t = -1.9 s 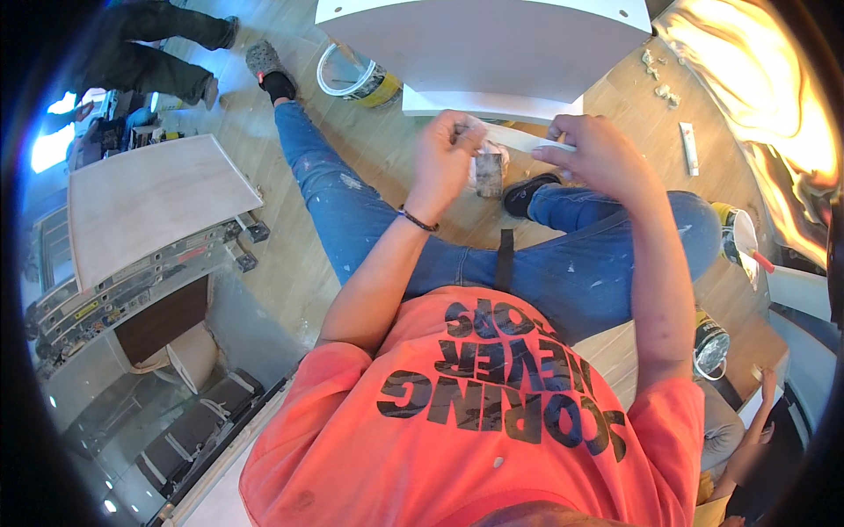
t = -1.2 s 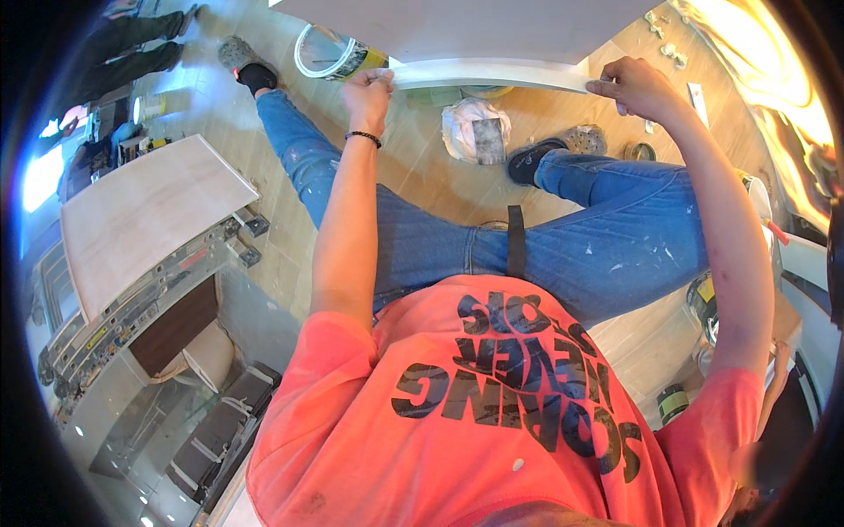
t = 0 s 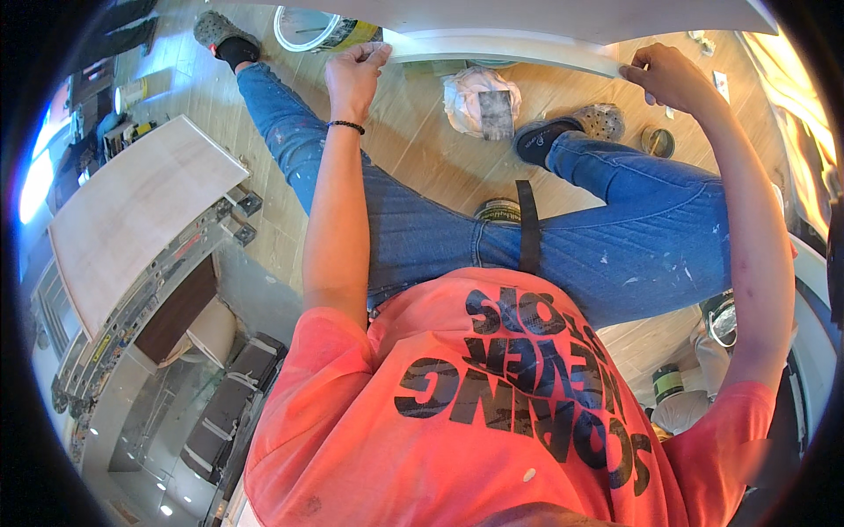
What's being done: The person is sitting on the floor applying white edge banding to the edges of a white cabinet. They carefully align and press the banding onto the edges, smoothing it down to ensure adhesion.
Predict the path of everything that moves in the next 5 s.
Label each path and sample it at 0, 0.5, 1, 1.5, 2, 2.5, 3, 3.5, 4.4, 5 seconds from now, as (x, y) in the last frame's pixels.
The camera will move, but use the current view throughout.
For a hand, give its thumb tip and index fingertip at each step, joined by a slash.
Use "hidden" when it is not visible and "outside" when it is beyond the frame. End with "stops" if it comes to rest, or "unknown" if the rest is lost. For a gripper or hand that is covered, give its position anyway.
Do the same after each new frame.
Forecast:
roll of white tape: (633, 78) (630, 74) (630, 75) (621, 65) stops
right hand: (621, 65)/(643, 81) (620, 63)/(643, 81) (620, 64)/(641, 80) (622, 61)/(639, 66) (613, 59)/(631, 63) (615, 64)/(618, 58) stops

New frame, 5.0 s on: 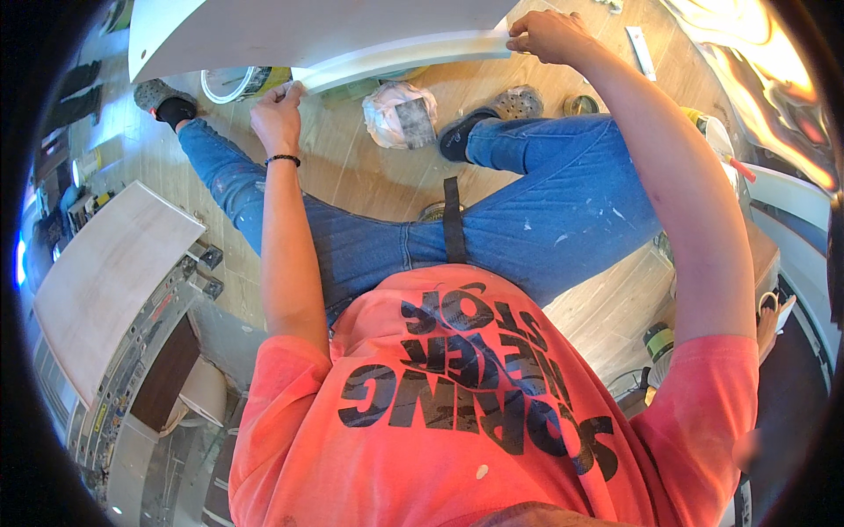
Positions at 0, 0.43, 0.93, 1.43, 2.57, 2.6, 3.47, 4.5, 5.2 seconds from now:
left hand: (297, 84)/(293, 88) (297, 84)/(294, 88) (296, 85)/(292, 88) (299, 85)/(292, 89) (329, 101)/(313, 77) (328, 103)/(311, 79) (515, 86)/(514, 52) unknown

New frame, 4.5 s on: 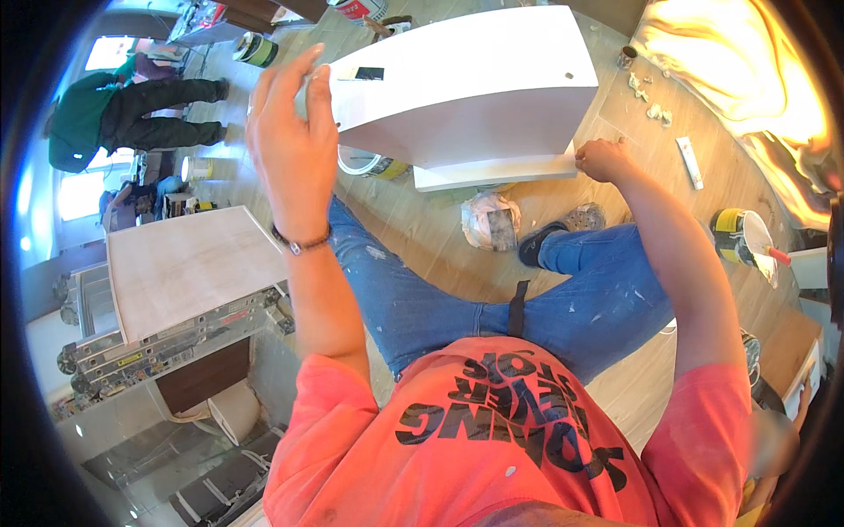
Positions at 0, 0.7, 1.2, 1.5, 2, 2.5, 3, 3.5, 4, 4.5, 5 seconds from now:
roll of white tape: (579, 163) (581, 163) (579, 163) (578, 164) (576, 167) hidden hidden hidden (566, 190) (576, 201) (576, 195)
small dark blade: (369, 74) (373, 67) (387, 57) (549, 195) (544, 185) (440, 178) (440, 161) (426, 145) (505, 185) (541, 185) (545, 182)
left hand: (326, 80)/(329, 52) (360, 82)/(352, 63) (368, 87)/(359, 72) (538, 205)/(533, 211) (549, 189)/(542, 189) (445, 178)/(444, 178) (443, 164)/(446, 169) (430, 150)/(432, 147) (508, 194)/(501, 186) (545, 192)/(539, 181) (548, 188)/(541, 184)
right hand: (582, 165)/(582, 164) (582, 165)/(582, 163) (580, 163)/(585, 165) (580, 164)/(579, 166) (579, 166)/(575, 167) (579, 165)/(583, 163) (581, 170)/(583, 174) (561, 188)/(564, 188) (555, 189)/(557, 187) stops

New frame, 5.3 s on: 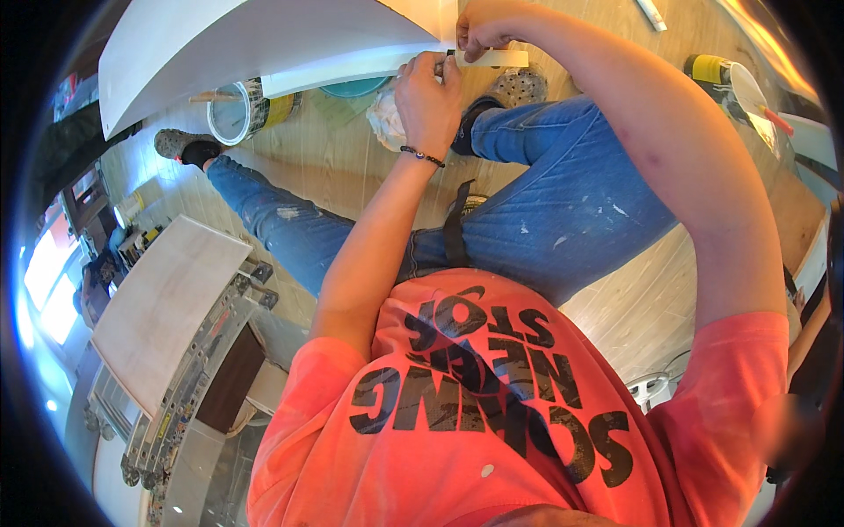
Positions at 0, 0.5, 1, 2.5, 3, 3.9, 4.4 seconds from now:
small dark blade: (450, 55) (449, 57) (449, 58) (450, 61) (451, 63) (451, 70) (451, 74)
left hand: (451, 64)/(442, 64) (452, 65)/(443, 67) (452, 65)/(443, 67) (459, 66)/(446, 65) (459, 74)/(448, 75) stops

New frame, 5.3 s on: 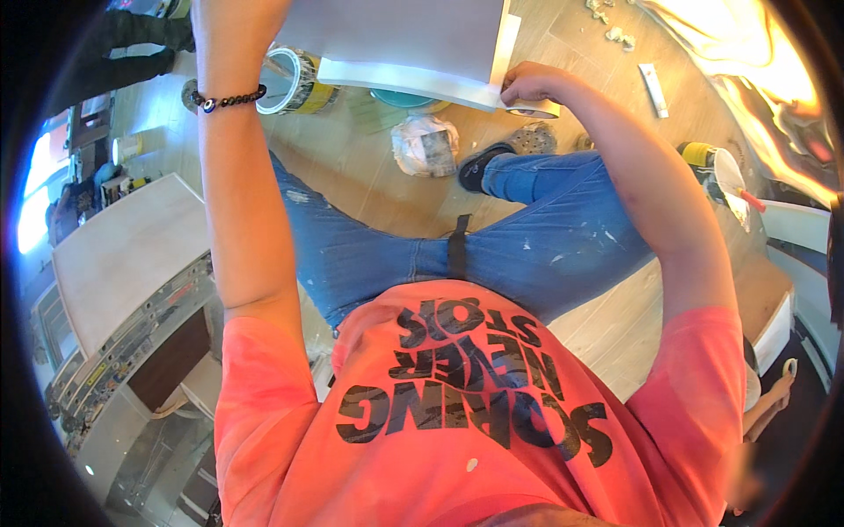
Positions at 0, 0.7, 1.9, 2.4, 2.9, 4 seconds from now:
roll of white tape: (533, 108) (541, 111) (556, 85) (552, 86) (540, 81) (520, 102)
white cabinet: (402, 40) (402, 40) (410, 63) (366, 81) (388, 79) (399, 103)
left hand: outside (474, 94)/(474, 106) (422, 121)/(423, 124) (377, 118)/(379, 119) (376, 120)/(373, 119) (410, 136)/(411, 140)
right hand: (508, 105)/(507, 99) (513, 110)/(512, 102) (527, 85)/(546, 82) (524, 86)/(529, 77) (526, 91)/(514, 74) (496, 112)/(521, 110)

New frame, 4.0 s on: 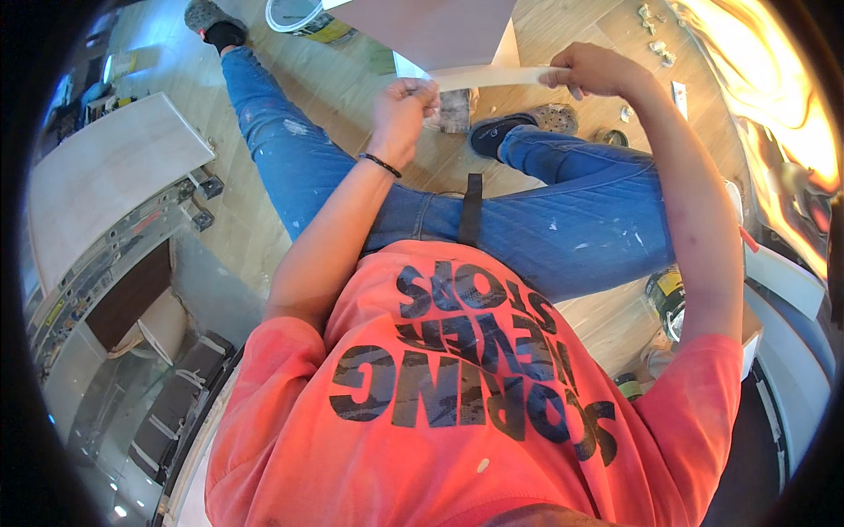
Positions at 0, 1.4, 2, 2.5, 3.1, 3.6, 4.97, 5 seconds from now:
roll of white tape: (564, 78) (531, 71) (527, 69) stops
left hand: (438, 82)/(436, 87) (416, 76)/(405, 79) (413, 78)/(402, 80) (415, 79)/(403, 80) (418, 78)/(403, 81) (415, 78)/(404, 80) (480, 105)/(478, 82) (491, 108)/(491, 83)
right hand: (538, 81)/(560, 86) (521, 67)/(531, 60) (522, 67)/(536, 69) (521, 68)/(535, 68) (522, 69)/(534, 69) (522, 70)/(535, 69) (518, 74)/(535, 78) (519, 74)/(536, 77)

